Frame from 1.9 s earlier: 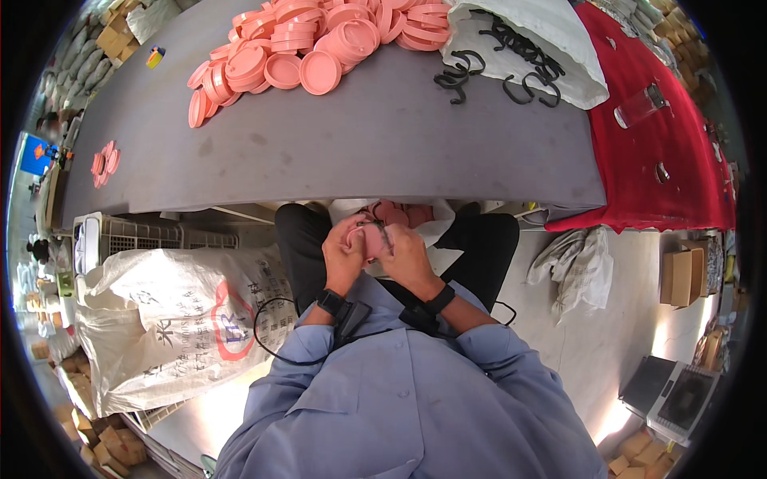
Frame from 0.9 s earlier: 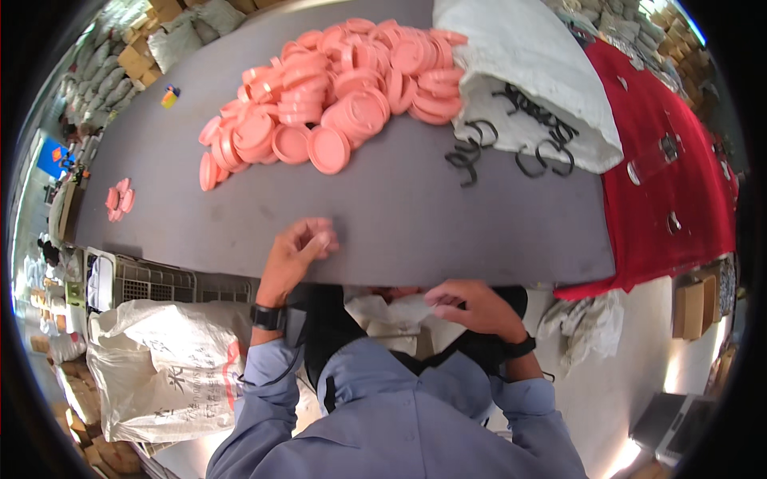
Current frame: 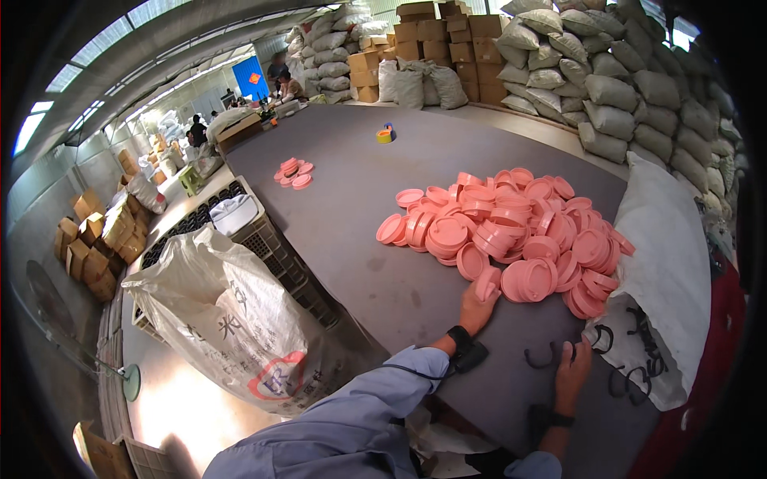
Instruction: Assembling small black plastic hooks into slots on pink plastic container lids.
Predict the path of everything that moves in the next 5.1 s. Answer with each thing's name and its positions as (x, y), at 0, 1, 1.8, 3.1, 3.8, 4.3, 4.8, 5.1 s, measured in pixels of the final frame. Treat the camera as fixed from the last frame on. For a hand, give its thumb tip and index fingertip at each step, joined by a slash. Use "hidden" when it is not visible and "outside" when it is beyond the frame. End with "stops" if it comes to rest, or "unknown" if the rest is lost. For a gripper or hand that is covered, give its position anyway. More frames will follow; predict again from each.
pink round plastic lid: (488, 284) (451, 374) (437, 389) (443, 376) (444, 405) (441, 396) (446, 394) (453, 402)
black curved plastic hook: (573, 352) (544, 392) (538, 397) (544, 399) (474, 404) (444, 420) (460, 400) (470, 402)
left hand: (499, 291)/(492, 276) (459, 359)/(460, 350) (443, 373)/(450, 365) (449, 361)/(456, 346) (454, 391)/(467, 384) (455, 367)/(465, 365) (453, 369)/(463, 368) (455, 383)/(462, 375)
right hand: (568, 346)/(575, 346) (542, 391)/(541, 378) (538, 396)/(538, 384) (541, 390)/(544, 378) (477, 403)/(479, 387) (440, 417)/(444, 416) (442, 415)/(454, 416) (453, 420)/(465, 417)

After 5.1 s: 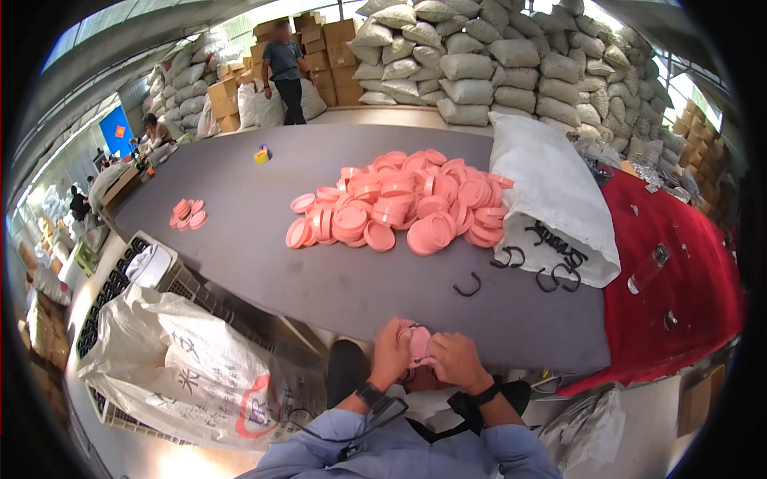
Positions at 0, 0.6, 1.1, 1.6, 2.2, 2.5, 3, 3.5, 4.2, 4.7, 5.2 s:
pink round plastic lid: (416, 345) (415, 340) (410, 341) (433, 373) hidden hidden hidden hidden hidden hidden hidden
black curved plastic hook: (429, 339) (430, 332) (403, 340) (438, 381) hidden hidden hidden hidden hidden hidden hidden
pink round plastic lid: (434, 231) (434, 231) (434, 231) (434, 231) (435, 227) (431, 235) (402, 279) (414, 308) (430, 329) (440, 345) (441, 350)
black curved plastic hook: (470, 291) (470, 291) (470, 291) (470, 291) (470, 291) (470, 291) (460, 290) (499, 316) (478, 331) (464, 340) (455, 344)
left hand: (408, 331)/(410, 323) (410, 332)/(416, 320) (396, 339)/(409, 317) (410, 333)/(406, 322) (432, 230)/(417, 210) (424, 233)/(416, 215) (393, 274)/(385, 264) (415, 310)/(406, 286) (428, 316)/(428, 312) (438, 332)/(441, 326) (437, 335)/(442, 327)
right hand: (425, 360)/(433, 353) (419, 358)/(430, 343) (412, 369)/(415, 342) (439, 394)/(448, 375) (449, 398)/(449, 386) (489, 345)/(489, 334) (451, 307)/(457, 294) (496, 310)/(491, 311) (484, 324)/(480, 318) (464, 327)/(464, 322) (454, 337)/(454, 332)

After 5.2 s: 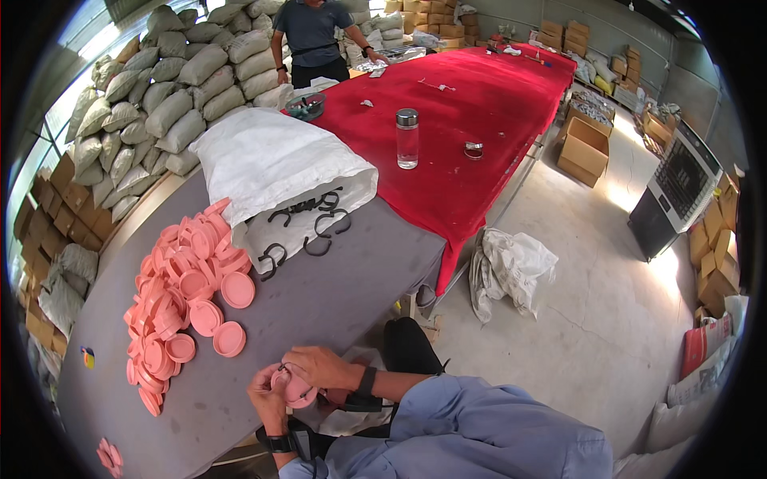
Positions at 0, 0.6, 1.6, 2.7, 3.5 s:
pink round plastic lid: (295, 386) (298, 388) (280, 393) (273, 395) (287, 399)
black curved plastic hook: (297, 372) (301, 376) (284, 371) (268, 378) (285, 381)
left hand: (284, 376)/(280, 367) (284, 376)/(283, 368) (273, 376)/(272, 365) (265, 373)/(267, 369) (285, 392)/(278, 379)
right hand: (292, 367)/(289, 363) (298, 371)/(293, 364) (290, 367)/(280, 360) (295, 399)/(291, 398) (304, 382)/(290, 372)

